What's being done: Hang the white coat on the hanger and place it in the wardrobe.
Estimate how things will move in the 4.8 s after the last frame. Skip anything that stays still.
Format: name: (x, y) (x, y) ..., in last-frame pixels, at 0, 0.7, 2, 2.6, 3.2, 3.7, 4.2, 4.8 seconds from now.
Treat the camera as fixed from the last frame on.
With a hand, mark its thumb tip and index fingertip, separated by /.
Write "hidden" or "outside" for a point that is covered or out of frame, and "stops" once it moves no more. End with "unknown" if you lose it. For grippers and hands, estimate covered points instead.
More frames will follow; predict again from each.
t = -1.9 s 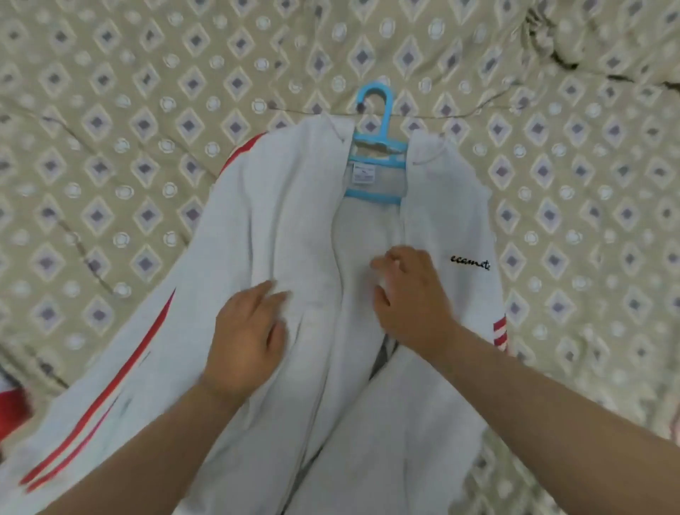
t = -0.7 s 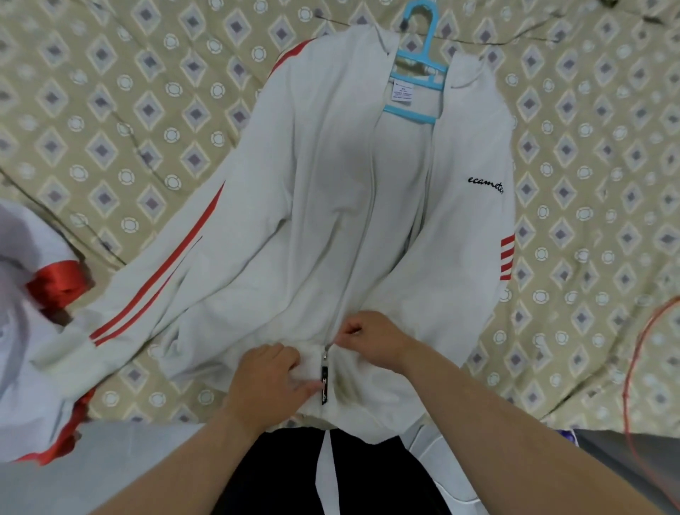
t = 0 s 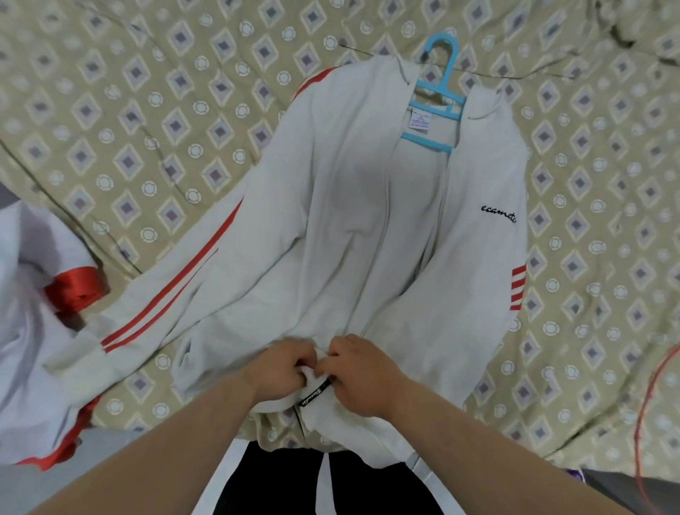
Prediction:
white zip hoodie with red stripes: (367, 260) (368, 264) (380, 273) (400, 247) (400, 242) (402, 248) stops
left hand: (302, 373)/(313, 373) (326, 399)/(304, 385) (363, 337)/(351, 327) (398, 242)/(366, 243) (412, 226)/(389, 226) (393, 231)/(380, 223) (390, 231)/(377, 217) (387, 235)/(376, 220)
right hand: (336, 373)/(316, 369) (334, 362)/(331, 368) (394, 268)/(394, 267) (421, 206)/(422, 205) (419, 181)/(417, 184) (416, 194)/(416, 196) (444, 107)/(445, 104) (445, 153)/(448, 140)

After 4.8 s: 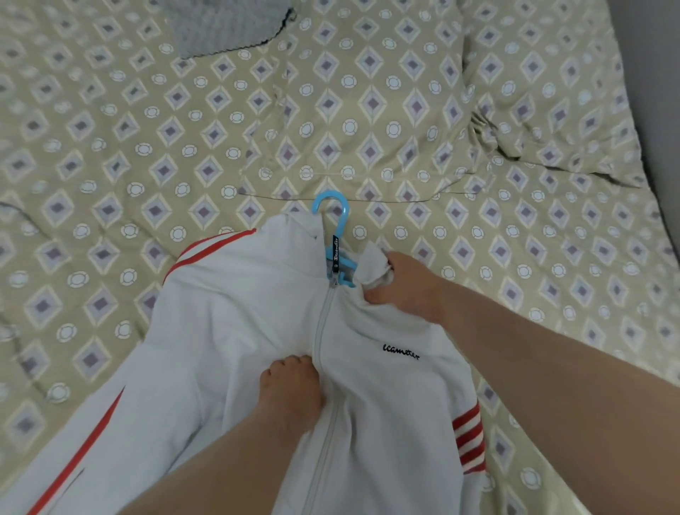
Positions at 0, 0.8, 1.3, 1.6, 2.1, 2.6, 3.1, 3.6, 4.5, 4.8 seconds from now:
white zip hoodie with red stripes: (335, 409) outside hidden hidden hidden hidden hidden hidden hidden hidden
light blue plastic hanger: (340, 244) (380, 71) hidden hidden hidden hidden hidden hidden hidden hidden

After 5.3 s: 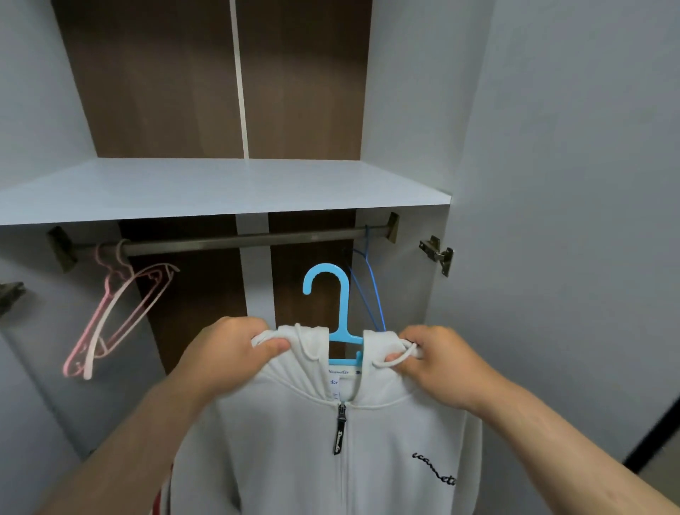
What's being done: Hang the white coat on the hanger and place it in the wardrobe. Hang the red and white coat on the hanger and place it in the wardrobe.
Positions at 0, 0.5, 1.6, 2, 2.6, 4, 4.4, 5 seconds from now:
white zip hoodie with red stripes: (335, 451) (332, 360) (328, 322) (325, 324) (335, 315) hidden hidden hidden
light blue plastic hanger: (343, 334) (334, 292) (329, 255) (327, 260) (328, 257) hidden hidden hidden
left hand: (286, 337)/(266, 354) (298, 287)/(291, 293) (281, 234)/(287, 236) unknown
right hand: (386, 354)/(411, 365) (364, 307)/(380, 314) (347, 276)/(346, 273) (336, 281)/(342, 285) (385, 308)/(391, 315) unknown

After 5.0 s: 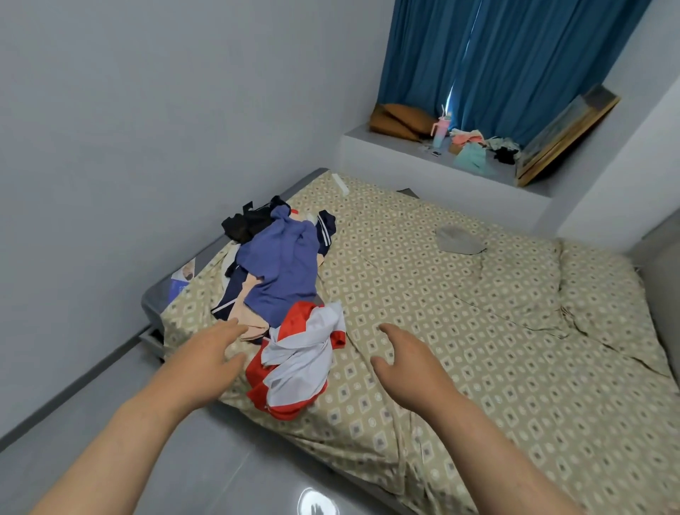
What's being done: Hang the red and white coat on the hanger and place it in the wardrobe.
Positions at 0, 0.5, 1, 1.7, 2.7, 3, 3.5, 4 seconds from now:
red and white jacket: (297, 358) (297, 358) (297, 358) (302, 350) (319, 250) (325, 206) (334, 184) (334, 172)
left hand: (242, 352)/(246, 322) (275, 294)/(280, 277) (294, 294)/(295, 287) (301, 311)/(295, 311) (319, 196)/(326, 193) (314, 153)/(317, 147) (316, 178)/(325, 178) (305, 122)/(308, 132)
right hand: (373, 354)/(381, 319) (369, 305)/(376, 286) (365, 291)/(367, 280) (327, 322)/(328, 322) (342, 240)/(340, 237) (353, 187)/(355, 196) (351, 132)/(348, 129) (383, 168)/(381, 163)

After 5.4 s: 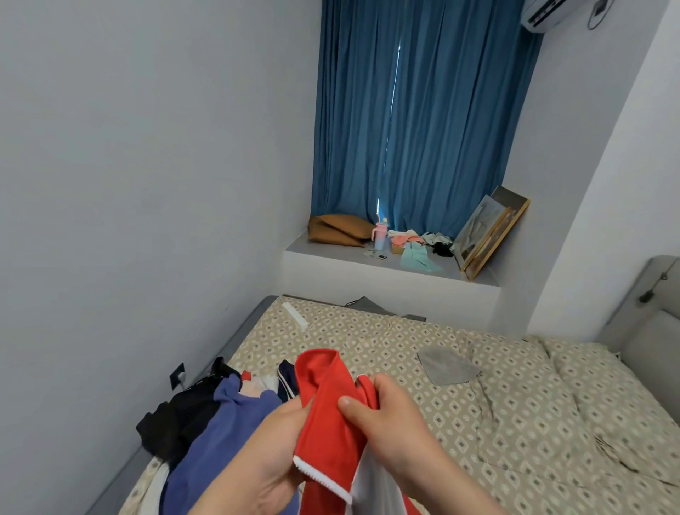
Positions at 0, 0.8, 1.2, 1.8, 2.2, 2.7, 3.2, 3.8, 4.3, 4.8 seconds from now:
red and white jacket: (340, 446) outside outside hidden hidden hidden hidden hidden hidden hidden
left hand: (338, 400)/(352, 403) (479, 485)/(468, 477) outside unknown
right hand: (337, 402)/(353, 406) (466, 480)/(478, 448) outside unknown

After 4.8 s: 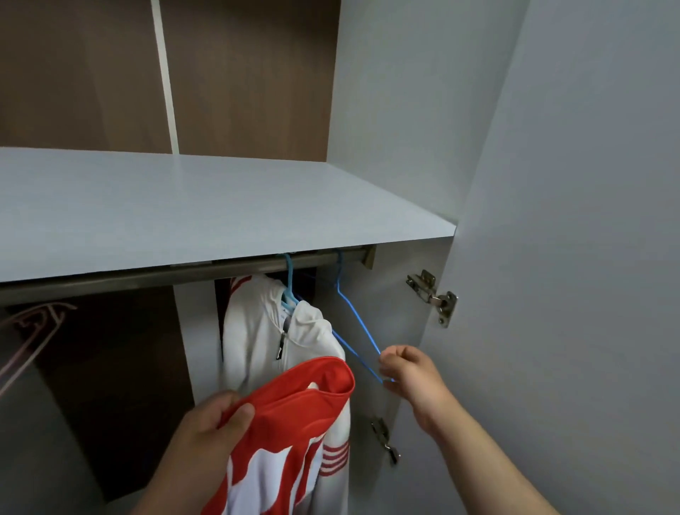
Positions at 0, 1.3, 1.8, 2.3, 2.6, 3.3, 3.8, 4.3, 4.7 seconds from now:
red and white jacket: (282, 441) (258, 416) (258, 477) outside outside hidden hidden hidden hidden
blue wire hanger: (351, 319) (353, 316) (383, 357) (407, 432) outside hidden hidden hidden hidden
left hand: (248, 408)/(253, 426) (228, 394)/(236, 400) (256, 419)/(268, 427) outside outside unknown
right hand: (381, 359)/(382, 359) (379, 344)/(370, 343) (439, 453)/(422, 427) outside outside unknown

